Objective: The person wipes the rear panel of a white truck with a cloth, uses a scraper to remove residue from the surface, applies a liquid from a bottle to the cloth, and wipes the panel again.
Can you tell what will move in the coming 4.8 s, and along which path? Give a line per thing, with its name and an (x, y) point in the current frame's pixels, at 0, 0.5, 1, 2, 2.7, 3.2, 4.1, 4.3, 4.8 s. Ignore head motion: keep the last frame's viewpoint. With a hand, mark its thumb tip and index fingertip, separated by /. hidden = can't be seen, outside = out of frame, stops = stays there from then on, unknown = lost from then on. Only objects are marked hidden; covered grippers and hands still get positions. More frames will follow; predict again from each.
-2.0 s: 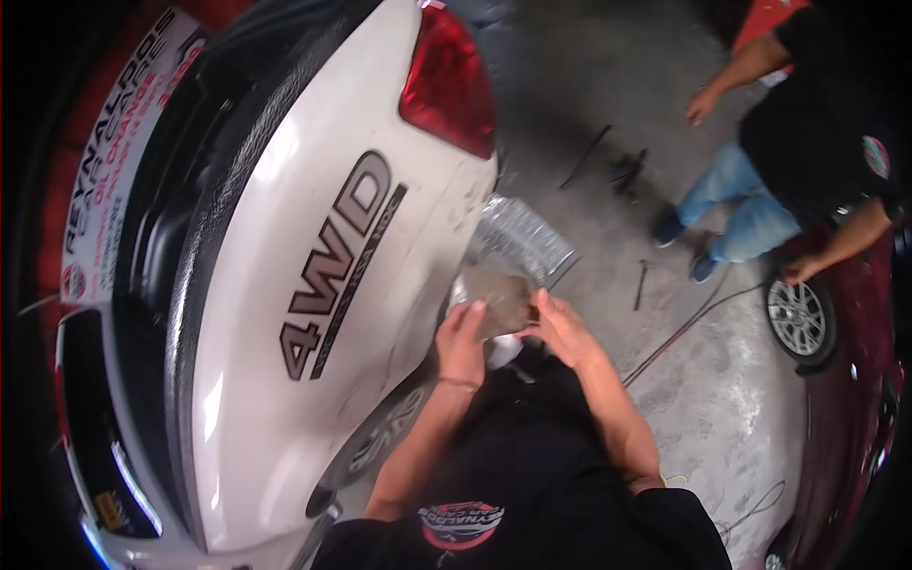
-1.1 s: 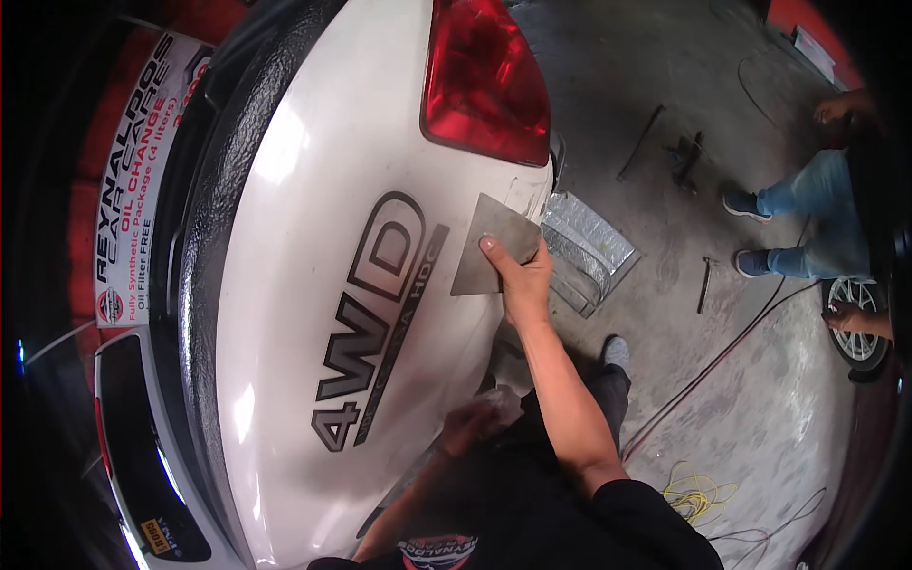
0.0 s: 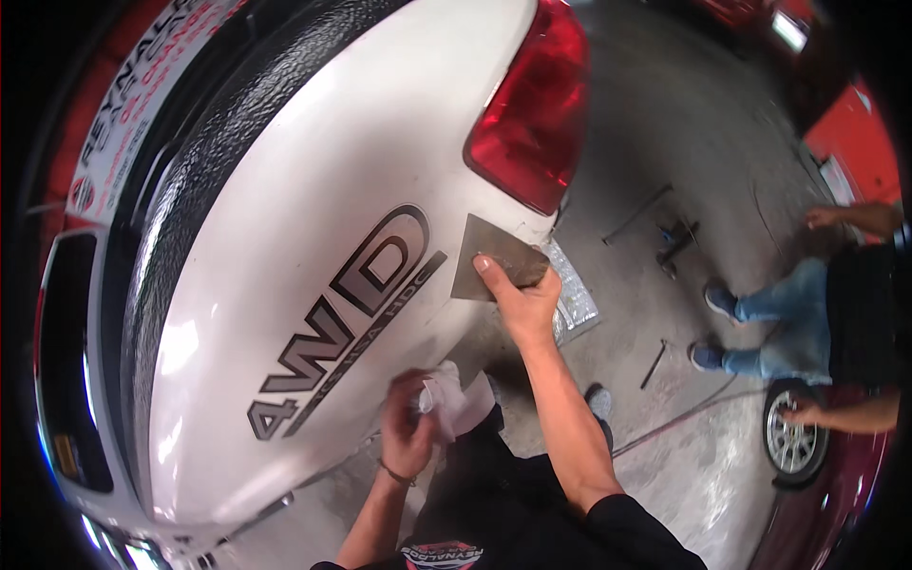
white cloth: (453, 403) (411, 328) (460, 312) (469, 328) (434, 322) (434, 297) (491, 288) (517, 283) (488, 322)
flat metal scraper: (496, 261) (539, 304) (532, 330) (555, 328) (553, 333) (545, 332) (556, 332) (555, 337) (558, 259)
left hand: (432, 410)/(428, 384) (444, 315)/(415, 286) (488, 216)/(475, 177) (466, 251)/(436, 233) (422, 232)/(363, 207) (465, 154)/(395, 106) (474, 234)/(480, 204) (494, 247)/(515, 219) (461, 293)/(478, 262)
right hand: (475, 268)/(484, 257) (535, 306)/(542, 290) (529, 334)/(529, 324) (557, 331)/(559, 320) (552, 336)/(551, 332) (548, 334)/(552, 322) (556, 331)/(556, 326) (557, 334)/(557, 328) (559, 262)/(559, 239)

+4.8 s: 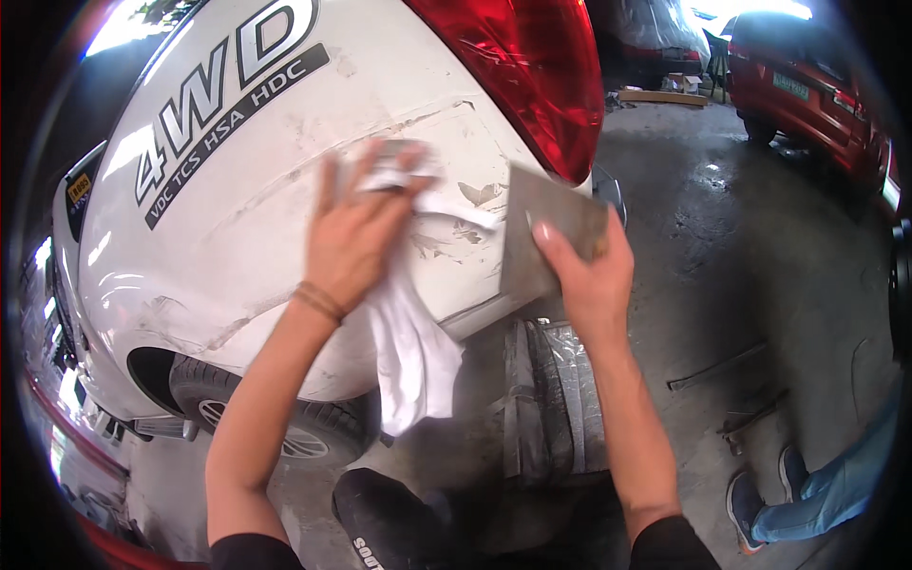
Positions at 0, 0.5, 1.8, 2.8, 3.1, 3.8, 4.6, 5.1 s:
white cloth: (402, 292) (320, 307) (418, 328) (486, 298) (428, 277) (382, 310) (426, 307) (485, 335)
flat metal scraper: (549, 232) (514, 139) (559, 354) (567, 328) (557, 263) (534, 253) (513, 357) (546, 421)
left hand: (378, 215)/(417, 178) (277, 246)/(296, 200) (457, 252)/(481, 231) (480, 213)/(518, 187) (360, 208)/(411, 159) (334, 222)/(378, 173) (460, 206)/(502, 171) (518, 277)/(534, 262)
right hand: (544, 228)/(560, 203) (499, 127)/(519, 107) (562, 354)/(578, 341) (572, 322)/(582, 313) (561, 262)/(572, 250) (544, 243)/(551, 234) (516, 352)/(526, 344) (550, 418)/(559, 411)

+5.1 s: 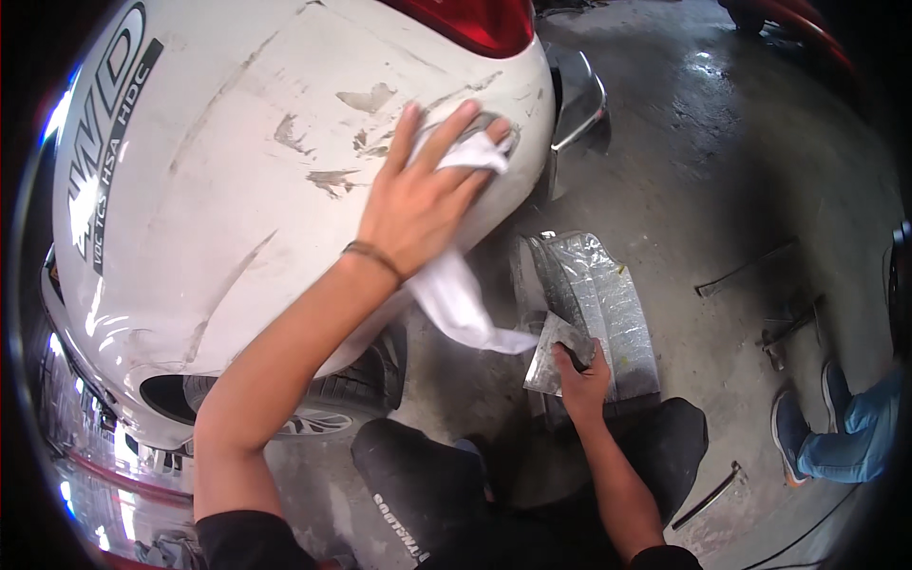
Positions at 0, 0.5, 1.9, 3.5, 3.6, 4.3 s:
white cloth: (445, 271) (446, 277) (278, 333) (366, 194) (382, 209) (439, 224)
flat metal scraper: (559, 355) (573, 359) (561, 361) (578, 362) (575, 363) (574, 368)
left hand: (469, 189)/(490, 165) (433, 216)/(452, 193) (406, 214)/(392, 156) (283, 56)/(309, 6) (299, 67)/(331, 21) (365, 103)/(409, 47)
right hand: (562, 351)/(571, 341) (575, 356)/(583, 346) (565, 354)/(576, 345) (581, 358)/(590, 348) stops

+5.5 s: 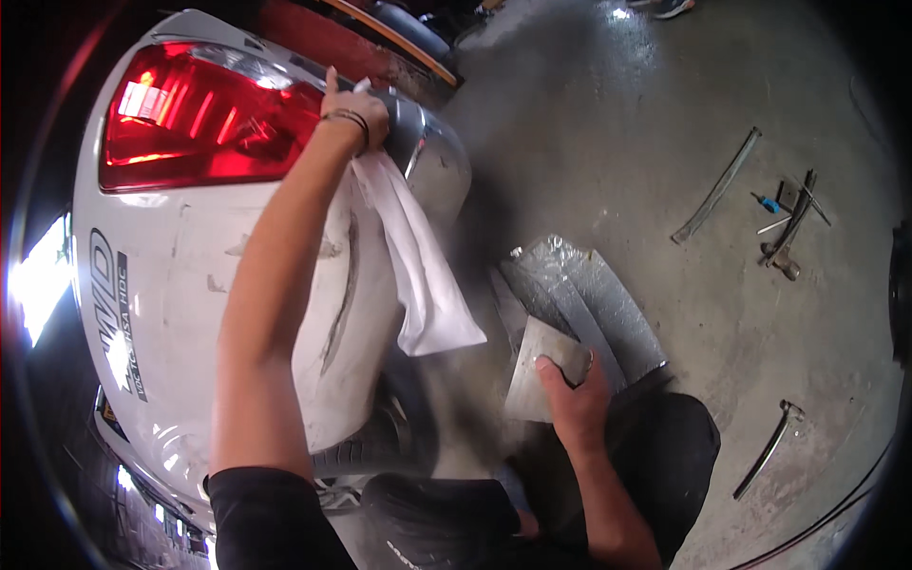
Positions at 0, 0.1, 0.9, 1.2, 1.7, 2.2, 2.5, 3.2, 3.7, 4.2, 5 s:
white cloth: (410, 249) (428, 238) (429, 318) (382, 489) (133, 528) hidden hidden hidden hidden hidden hidden
flat metal scraper: (544, 370) (552, 365) (567, 405) (479, 430) (164, 462) outside outside outside hidden hidden hidden
left hand: (375, 125)/(370, 121) (377, 132)/(376, 124) (449, 350)/(455, 345) (385, 457)/(397, 481) (130, 501)/(148, 514) outside unknown
right hand: (545, 362)/(563, 351) (553, 357)/(570, 346) (579, 374)/(595, 365) (455, 401)/(490, 388) (113, 449)/(113, 423) unknown

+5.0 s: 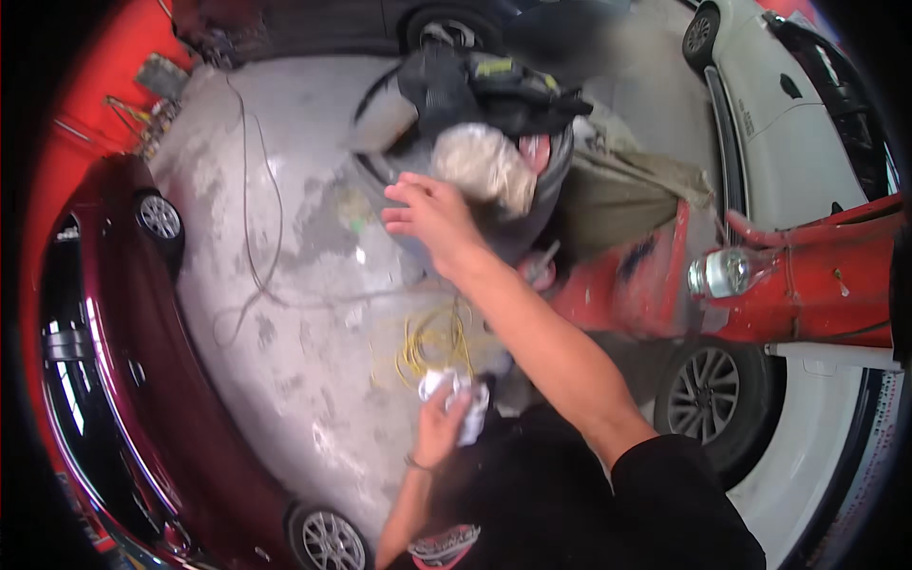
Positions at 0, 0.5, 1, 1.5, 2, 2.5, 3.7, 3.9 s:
white cloth: (456, 402) (574, 326) (632, 358) (604, 356) (637, 320) (648, 329) (627, 315) (609, 317)
left hand: (469, 394)/(475, 385) (571, 350)/(582, 299) (635, 381)/(632, 349) (599, 373)/(596, 346) (627, 324)/(635, 302) (626, 326)/(630, 323) (589, 332)/(598, 311) (552, 285)/(567, 279)
right hand: (406, 182)/(398, 186) (598, 350)/(593, 304) (657, 348)/(654, 328) (615, 360)/(600, 358) (639, 354)/(644, 338) (650, 340)/(649, 339) (675, 308)/(655, 303) (703, 357)/(689, 345)

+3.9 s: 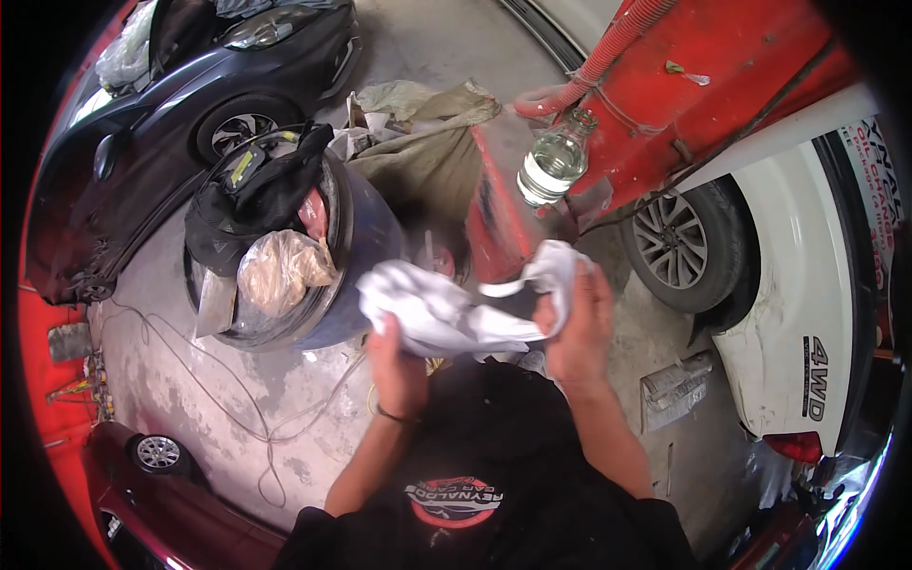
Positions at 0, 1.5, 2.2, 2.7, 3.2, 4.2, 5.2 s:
white cloth: (459, 309) (581, 320) (598, 317) (564, 273) (538, 306) (519, 299) (629, 322)
clear glass bottle: (556, 161) (556, 161) (546, 153) (468, 236) (463, 277) (462, 252) (552, 162)
left hand: (397, 318)/(410, 297) (637, 344)/(662, 300) (570, 180)/(533, 128) (488, 263)/(455, 198) (451, 299)/(452, 238) (439, 282)/(459, 211) (570, 194)/(533, 137)
right hand: (581, 270)/(558, 271) (604, 312)/(591, 303) (631, 276)/(625, 250) (578, 250)/(581, 219) (543, 283)/(545, 254) (535, 263)/(523, 241) (653, 291)/(642, 269)

